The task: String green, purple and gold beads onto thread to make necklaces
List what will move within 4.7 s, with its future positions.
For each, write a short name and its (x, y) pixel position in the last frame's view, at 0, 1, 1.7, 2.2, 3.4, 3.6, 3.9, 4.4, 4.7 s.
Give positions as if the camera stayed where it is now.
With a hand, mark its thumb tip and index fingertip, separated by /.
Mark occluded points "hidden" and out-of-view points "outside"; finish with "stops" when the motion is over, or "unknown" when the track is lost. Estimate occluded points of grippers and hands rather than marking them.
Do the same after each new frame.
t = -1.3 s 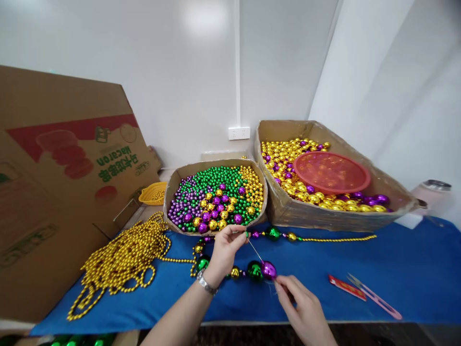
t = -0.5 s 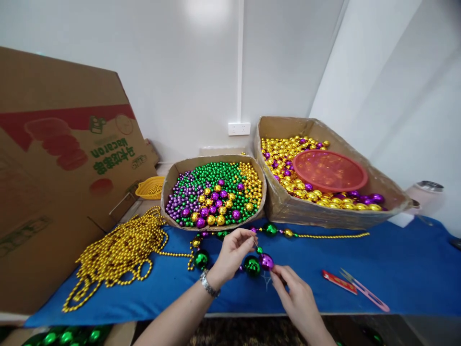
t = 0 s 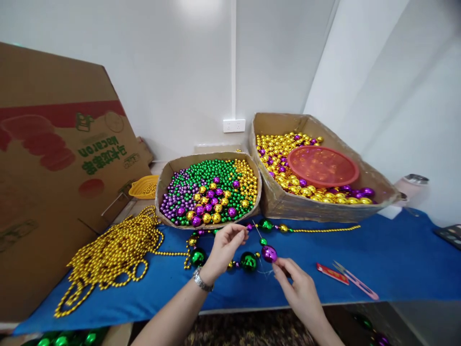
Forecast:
long beading needle: (258, 231) (266, 227) (263, 227) (256, 234) (253, 240) (252, 240) (251, 241) (257, 248) (255, 230)
medium purple bead: (269, 254) (276, 252) (273, 251) (268, 256) (270, 261) (270, 261) (269, 261) (264, 261) (273, 263)
small green bead: (264, 242) (271, 239) (268, 238) (261, 243) (260, 248) (259, 249) (258, 249) (257, 250) (267, 252)
medium gold bead: hidden hidden hidden (246, 217) (241, 225) (239, 226) (240, 227) (252, 239) (261, 242)
left hand: (245, 232)/(247, 230) (249, 232)/(250, 232) (249, 206)/(252, 203) (243, 214)/(245, 208) (240, 223)/(242, 215) (240, 224)/(240, 217) (241, 225)/(240, 219) (260, 247)/(256, 232) (204, 206)/(206, 201)
right hand: (274, 265)/(272, 265) (279, 266)/(277, 265) (278, 264)/(276, 264) (276, 269)/(271, 266) (280, 275)/(273, 267) (281, 276)/(273, 267) (279, 276)/(272, 267) (271, 268)/(269, 255) (278, 267)/(276, 253)

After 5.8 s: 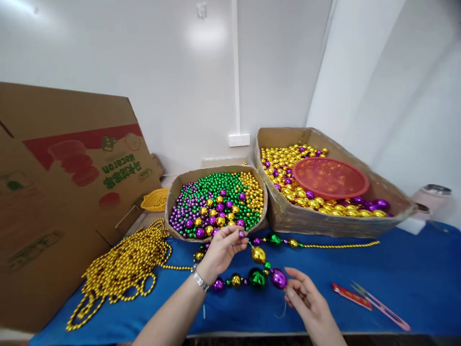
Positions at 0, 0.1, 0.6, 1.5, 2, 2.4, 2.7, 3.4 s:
long beading needle: (251, 244) (252, 244) (254, 246) (255, 251) (258, 247) (260, 249) (273, 265) (305, 252)
medium purple bead: (278, 279) (281, 279) (283, 280) (287, 282) (291, 281) (292, 281) (289, 289) (253, 271)
small green bead: (267, 266) (270, 267) (272, 268) (275, 271) (280, 269) (281, 270) (285, 280) hidden
medium gold bead: (259, 255) (261, 255) (263, 257) (264, 261) (270, 259) (270, 259) (278, 271) (271, 269)
small purple bead: (242, 234) (245, 236) (247, 237) (250, 241) (252, 240) (255, 240) (272, 263) (281, 271)
left hand: (240, 231)/(242, 229) (243, 234)/(245, 231) (246, 236)/(247, 232) (252, 239)/(251, 234) unknown
right hand: (287, 283)/(285, 270) (290, 284)/(288, 271) (293, 286)/(290, 273) (297, 286)/(294, 275) (302, 286)/(298, 275) (302, 286)/(298, 275) (297, 289)/(294, 283) (313, 260)/(303, 257)

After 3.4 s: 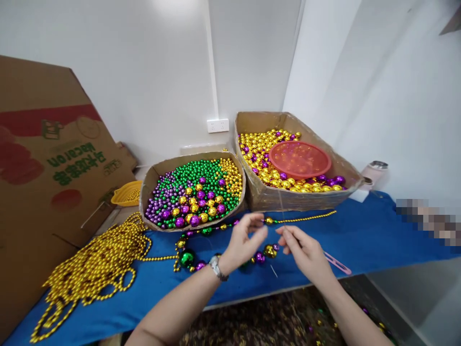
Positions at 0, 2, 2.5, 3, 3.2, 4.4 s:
long beading needle: (276, 228) (294, 215) (275, 223) (252, 234) (236, 254) (239, 263)
large green bead: hidden hidden hidden hidden (141, 280) (219, 255)
right hand: (282, 233)/(274, 232) (289, 238)/(283, 236) (275, 246)/(269, 244) (259, 261)/(252, 256) (249, 278)/(242, 272) (260, 273)/(251, 268)

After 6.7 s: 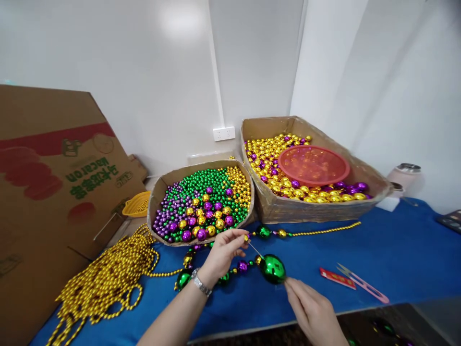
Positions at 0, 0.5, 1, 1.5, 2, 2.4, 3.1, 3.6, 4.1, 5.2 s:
long beading needle: (256, 251) (261, 262) (272, 258) (271, 249) (258, 247) (257, 248) (256, 250) (255, 251) (258, 257) (271, 205)
large green bead: (273, 269) (271, 276) (273, 284) (274, 301) (275, 300) (274, 304) (275, 308) (277, 309) (276, 310) (285, 276)
small gold bead: (246, 238) (261, 261) (275, 270) (278, 302) (281, 302) (282, 308) (285, 315) (286, 318) (286, 318) (293, 281)
medium purple bead: hidden hidden hidden hidden (234, 222) (232, 230) (231, 232) (231, 231) (238, 242) (286, 220)
left hand: (246, 238)/(248, 234) (260, 260)/(261, 258) (270, 250)/(275, 252) (235, 223)/(238, 221) (236, 226)/(237, 213) (229, 230)/(233, 221) (227, 229)/(234, 223) (227, 228)/(234, 222) (242, 245)/(242, 233) (236, 206)/(240, 207)
right hand: (289, 288)/(279, 280) (285, 292)/(276, 286) (285, 277)/(277, 266) (281, 273)/(276, 270) (281, 275)/(275, 270) (282, 276)/(274, 269) (282, 279)/(274, 271) (282, 281)/(273, 273) (279, 278)/(272, 271) (300, 233)/(293, 228)

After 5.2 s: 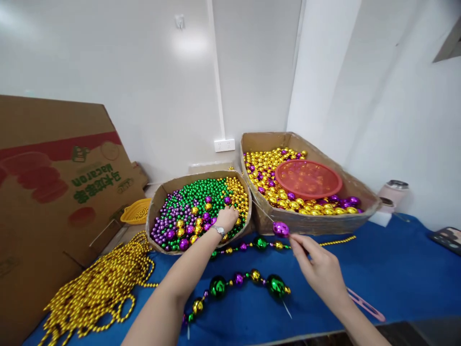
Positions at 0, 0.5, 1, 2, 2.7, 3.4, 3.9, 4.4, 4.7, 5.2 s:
beaded necklace strand: (218, 287) (218, 287) (218, 287) (218, 287) (219, 285) (224, 259) (222, 256) stops
long beading needle: (267, 215) (256, 240) (253, 252) (306, 289) (363, 259) (389, 288) (390, 294) stops
large green bead: (276, 286) (276, 286) (276, 286) hidden hidden (284, 263) (288, 275) (281, 256) (282, 261) (277, 267)
medium purple bead: (281, 230) (274, 258) (269, 267) (301, 289) (294, 274) (287, 258) (274, 274) (265, 265) (267, 270) (263, 271)
small green bead: hidden (239, 223) (237, 238) hidden hidden hidden (272, 267) (261, 260) (264, 264) (261, 260)
left hand: (234, 216)/(238, 217) (237, 221)/(240, 218) (235, 235)/(239, 232) (308, 276)/(311, 285) (314, 279)/(315, 286) (287, 246)/(286, 254) (282, 242)/(281, 248) (269, 235)/(269, 242) (270, 238)/(270, 245) (267, 235)/(265, 243)
right hand: (294, 243)/(288, 238) (287, 270)/(280, 266) (285, 281)/(277, 273) (315, 296)/(307, 293) (361, 258)/(357, 261) (413, 267)/(419, 273) (370, 253)/(374, 251) (355, 240)/(356, 236) (365, 240)/(351, 236) (347, 234)/(342, 234)

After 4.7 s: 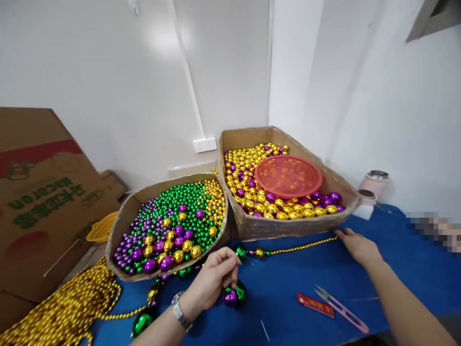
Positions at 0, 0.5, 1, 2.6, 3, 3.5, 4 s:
beaded necklace strand: (189, 273) (188, 276) (177, 284) stops
large green bead: (238, 295) (236, 300) (231, 311) (223, 325) (220, 323) (217, 328) (223, 325)
medium purple bead: (230, 298) (227, 298) (224, 314) (217, 326) (212, 320) (213, 317) (215, 315)
left hand: (237, 255)/(238, 263) (233, 252)/(234, 260) (240, 277)/(239, 285) (235, 280)/(235, 287) (233, 290)/(237, 292) (229, 304)/(249, 303) (230, 289)/(237, 282)
right hand: (347, 237)/(334, 234) (324, 240)/(320, 238) (244, 272)/(248, 280) (196, 288)/(194, 273) (240, 308)/(243, 316) (235, 292)/(231, 300) (249, 286)/(243, 285)

